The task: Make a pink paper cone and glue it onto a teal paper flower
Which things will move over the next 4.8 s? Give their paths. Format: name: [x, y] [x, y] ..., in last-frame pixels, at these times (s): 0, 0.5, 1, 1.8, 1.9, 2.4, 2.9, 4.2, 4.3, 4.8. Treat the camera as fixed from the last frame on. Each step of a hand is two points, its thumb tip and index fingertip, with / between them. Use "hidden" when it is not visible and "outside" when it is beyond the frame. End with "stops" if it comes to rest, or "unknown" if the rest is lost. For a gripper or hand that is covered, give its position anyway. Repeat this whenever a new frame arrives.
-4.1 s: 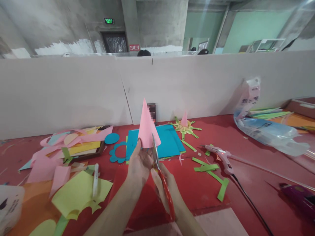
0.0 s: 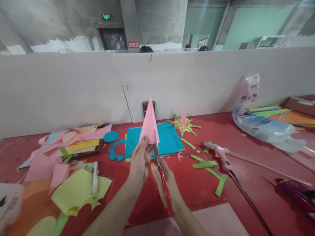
left hand: [147, 139]/[149, 137] [146, 138]/[151, 138] [141, 137]/[146, 134] [140, 136]/[145, 134] [140, 136]/[146, 134] [141, 137]/[146, 134] [145, 138]/[148, 137] [141, 138]/[146, 133] stops
right hand: [152, 166]/[151, 157] [151, 166]/[150, 157] [147, 170]/[147, 158] [150, 168]/[149, 159] stops

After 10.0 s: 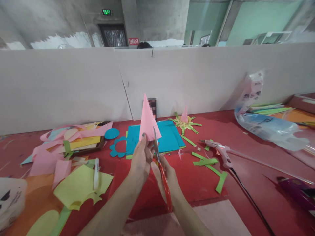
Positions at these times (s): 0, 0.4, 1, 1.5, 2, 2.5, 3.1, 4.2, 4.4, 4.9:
large pink paper cone: [148, 124] [148, 123] [149, 124] [149, 125] [141, 122] [145, 123] [146, 123] [138, 120] [140, 122] [143, 122]
scissors with red and yellow handles: [160, 166] [161, 166] [160, 167] [158, 169] [156, 170] [160, 167] [160, 167] [154, 171] [156, 169] [158, 167]
left hand: [145, 134]/[151, 133] [146, 134]/[152, 133] [147, 134]/[153, 134] [146, 135]/[150, 135] [139, 131]/[143, 131] [143, 133]/[147, 133] [143, 133]/[147, 132] [134, 130]/[140, 130] [136, 131]/[141, 129] [139, 131]/[145, 129]
right hand: [150, 165]/[151, 151] [151, 164]/[151, 152] [151, 165]/[151, 154] [148, 169]/[150, 159] [147, 169]/[148, 160] [150, 166]/[152, 157] [151, 164]/[151, 156] [145, 171]/[148, 160] [147, 169]/[148, 161] [150, 166]/[150, 156]

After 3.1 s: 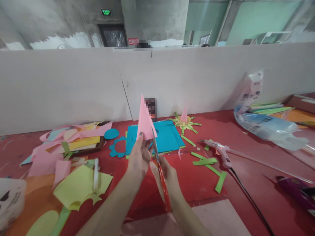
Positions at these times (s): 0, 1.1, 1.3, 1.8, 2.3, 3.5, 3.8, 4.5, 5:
large pink paper cone: [145, 123] [137, 120] [139, 122] [143, 122] stops
scissors with red and yellow handles: [159, 167] [154, 171] [155, 169] [158, 167] stops
left hand: [142, 133]/[147, 132] [134, 130]/[139, 130] [136, 131]/[140, 129] [139, 131]/[144, 129] [140, 132]/[145, 130] [139, 133]/[145, 129] [140, 133]/[145, 129] [139, 133]/[144, 130] [134, 132]/[145, 129]
right hand: [150, 164]/[151, 156] [144, 171]/[147, 160] [146, 169]/[147, 161] [149, 166]/[149, 156] stops

